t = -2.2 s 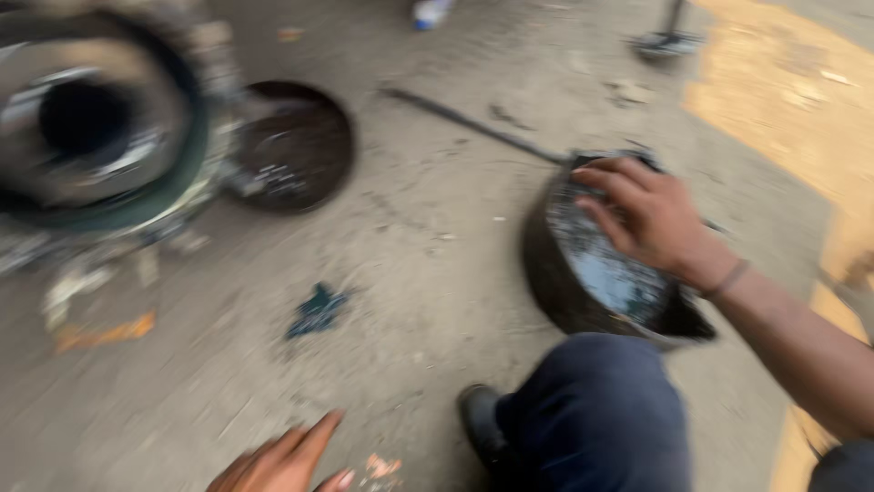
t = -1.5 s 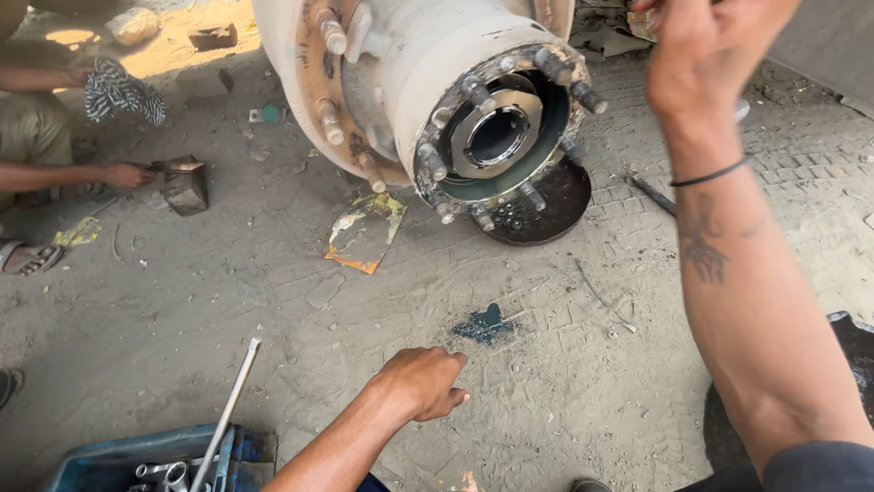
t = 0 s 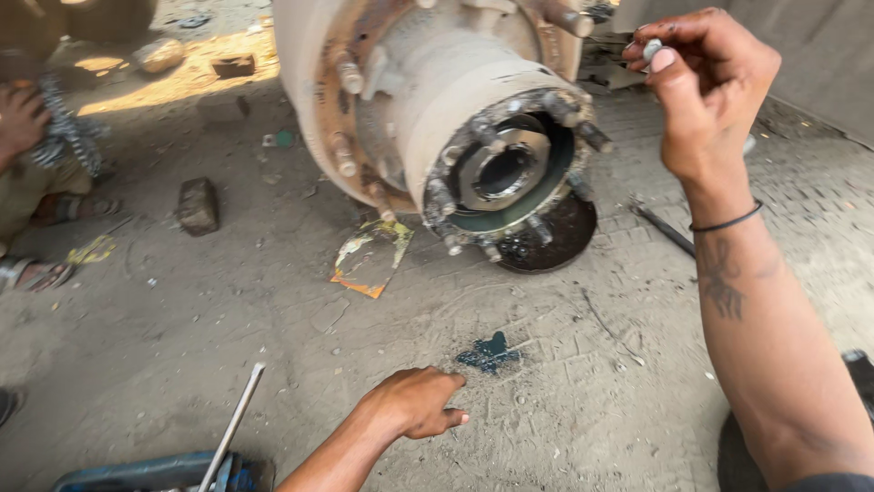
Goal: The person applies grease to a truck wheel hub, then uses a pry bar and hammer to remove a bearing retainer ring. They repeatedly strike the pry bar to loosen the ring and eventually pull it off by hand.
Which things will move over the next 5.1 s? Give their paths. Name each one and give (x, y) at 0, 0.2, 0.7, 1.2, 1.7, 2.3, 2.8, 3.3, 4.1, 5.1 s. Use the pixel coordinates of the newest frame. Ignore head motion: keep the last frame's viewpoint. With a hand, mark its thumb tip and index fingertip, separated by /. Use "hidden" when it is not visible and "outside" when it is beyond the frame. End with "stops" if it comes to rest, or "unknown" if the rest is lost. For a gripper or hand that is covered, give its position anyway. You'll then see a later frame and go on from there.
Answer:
small metal scraper blade: (651, 51) hidden hidden hidden hidden (562, 82) (554, 79) (545, 77) hidden hidden
left hand: (464, 422)/(447, 398) (469, 420)/(458, 388) (464, 417)/(452, 383) (466, 417)/(456, 380) (470, 417)/(461, 375) (461, 413)/(451, 374) (460, 413)/(450, 374) (467, 413)/(459, 373) stops
right hand: (664, 56)/(649, 40) (670, 65)/(656, 50) (569, 123)/(583, 88) (580, 111)/(587, 90) (660, 87)/(674, 65) (567, 94)/(573, 80) (623, 57)/(629, 43) (547, 89)/(551, 72) (545, 135)/(549, 120) (466, 162)/(469, 128)

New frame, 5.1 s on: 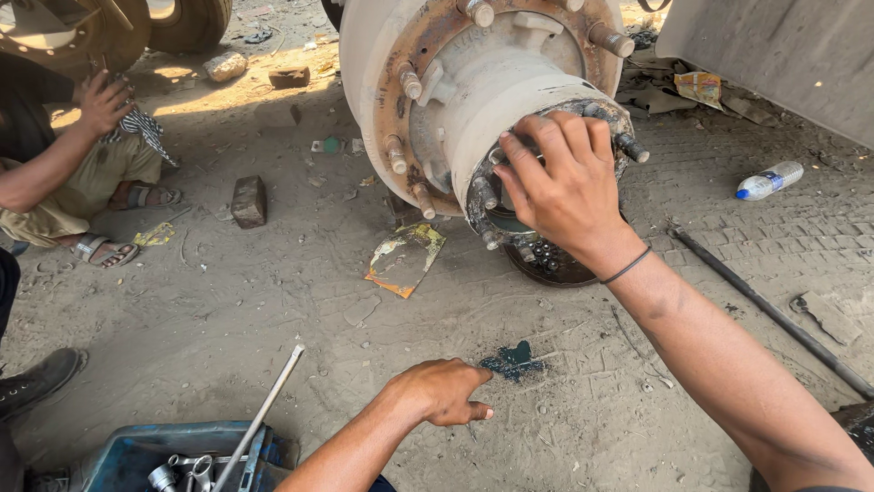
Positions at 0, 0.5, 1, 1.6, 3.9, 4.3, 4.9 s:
left hand: (490, 419)/(483, 379) (495, 421)/(485, 384) (494, 420)/(487, 375) (487, 427)/(483, 382) (466, 313)/(451, 298) outside outside
right hand: (502, 170)/(507, 139) (508, 168)/(509, 158) (512, 131)/(517, 128) (563, 381)/(555, 367) unknown

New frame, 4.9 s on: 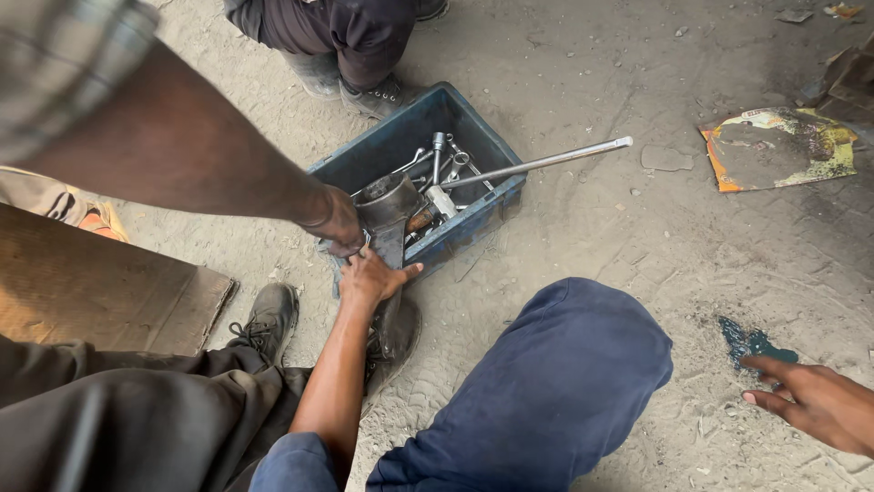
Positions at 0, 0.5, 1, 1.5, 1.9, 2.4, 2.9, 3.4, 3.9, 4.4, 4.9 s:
large socket spanner with flat steel handle: (388, 230) (401, 236) (424, 238) (485, 284) (525, 309) outside outside outside outside outside outside
left hand: (425, 268)/(364, 248) (399, 288)/(357, 254) (383, 266)/(377, 256) (380, 303)/(367, 297) (386, 367)/(375, 296) (562, 392)/(601, 321) (607, 333)/(634, 287) (730, 308)/(780, 287) (764, 237)/(716, 210) (816, 181)/(754, 152) (771, 207)/(715, 184)
right hand: (745, 394)/(746, 366) (698, 377)/(693, 345) (544, 352)/(534, 321) (449, 262)/(424, 277) (493, 266)/(443, 243) (720, 379)/(689, 305) outside/(806, 427) outside outside outside outside

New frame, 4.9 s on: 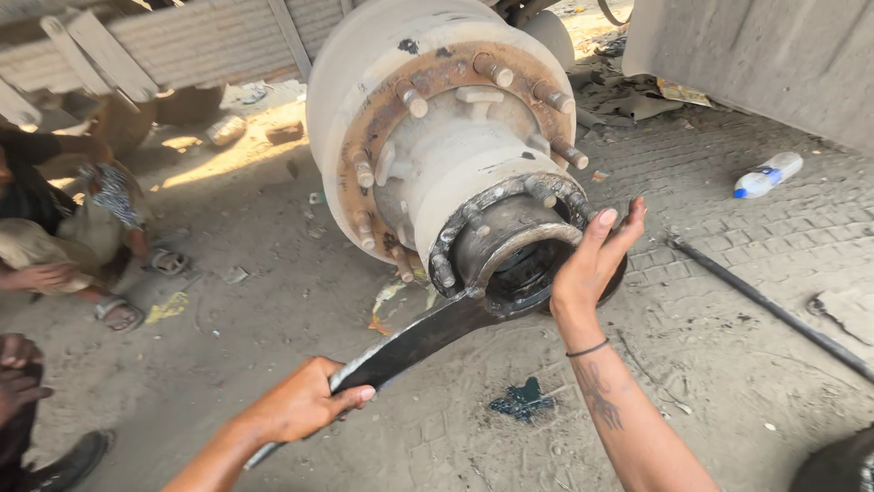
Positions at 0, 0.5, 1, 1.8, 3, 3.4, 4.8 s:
large socket spanner with flat steel handle: (452, 317) (458, 314) (464, 317) (464, 318) (461, 310) (415, 334) (384, 374)
left hand: (373, 393)/(344, 407) (383, 398)/(360, 413) (405, 404)/(382, 418) (403, 379)/(386, 362) (421, 362)/(403, 356) (437, 340)/(420, 316) outside
right hand: (610, 216)/(636, 199) (596, 183)/(649, 137) (575, 181)/(611, 116) (566, 202)/(608, 126) unknown

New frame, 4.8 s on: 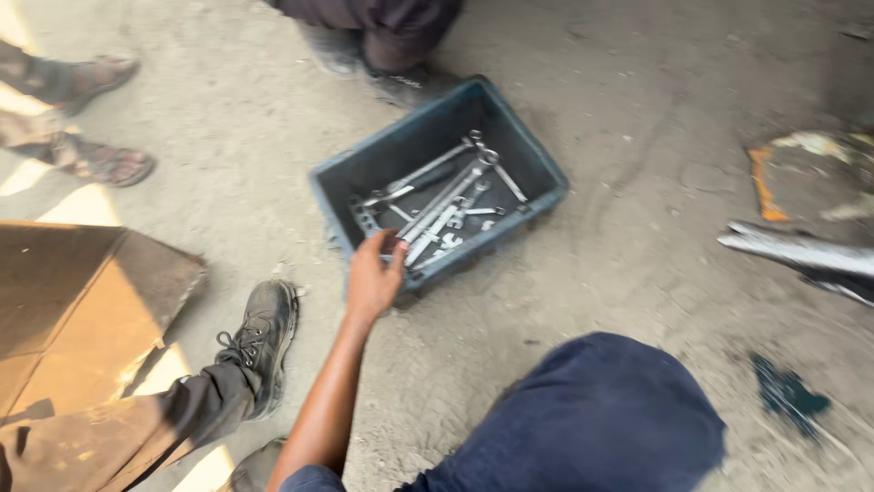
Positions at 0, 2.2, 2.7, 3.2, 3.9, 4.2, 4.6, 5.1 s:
large socket spanner with flat steel handle: (813, 260) (813, 260) (813, 260) (813, 260) (813, 260) (813, 260) (813, 260) outside
short sledgehammer with wooden handle: hidden (435, 219) (435, 219) (465, 226) (547, 132) hidden hidden outside
left hand: (404, 245)/(396, 234) (631, 306)/(629, 294) (514, 276)/(510, 265) (429, 215)/(436, 201) (515, 131)/(500, 104) outside outside outside

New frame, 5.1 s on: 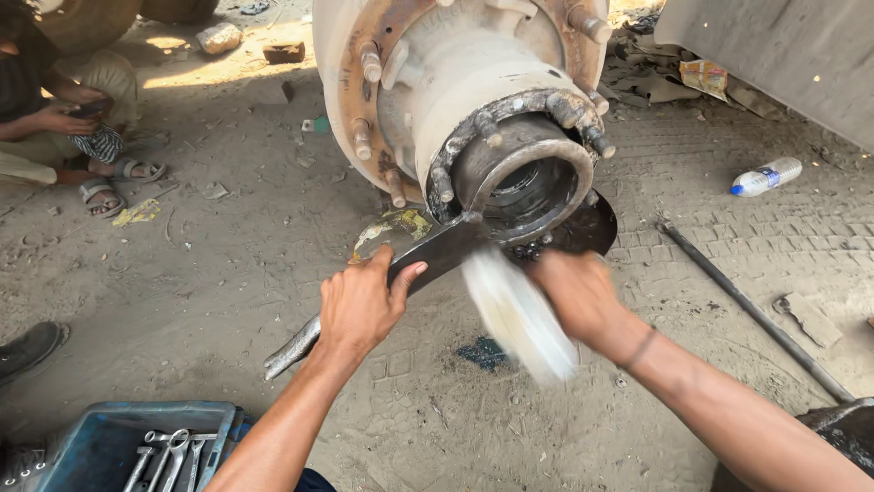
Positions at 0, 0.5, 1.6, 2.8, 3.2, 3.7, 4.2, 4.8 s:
large socket spanner with flat steel handle: (444, 247) (436, 249) (445, 244) (450, 244) (453, 246) stops
short sledgehammer with wooden handle: (522, 312) (500, 255) (513, 281) (557, 187) (519, 196) (547, 223) (506, 217) (492, 232)
left hand: (420, 266)/(383, 267) (421, 269)/(386, 276) (424, 264)/(388, 268) (423, 265)/(387, 266) (427, 263)/(393, 262) (432, 265)/(401, 254) (431, 262)/(402, 250) (431, 262)/(400, 260)
right hand: (531, 287)/(536, 274) (521, 279)/(534, 251) (541, 286)/(549, 269) (553, 206)/(551, 189) (544, 214)/(542, 196) (556, 221)/(553, 199) (537, 230)/(533, 214) (523, 246)/(526, 233)

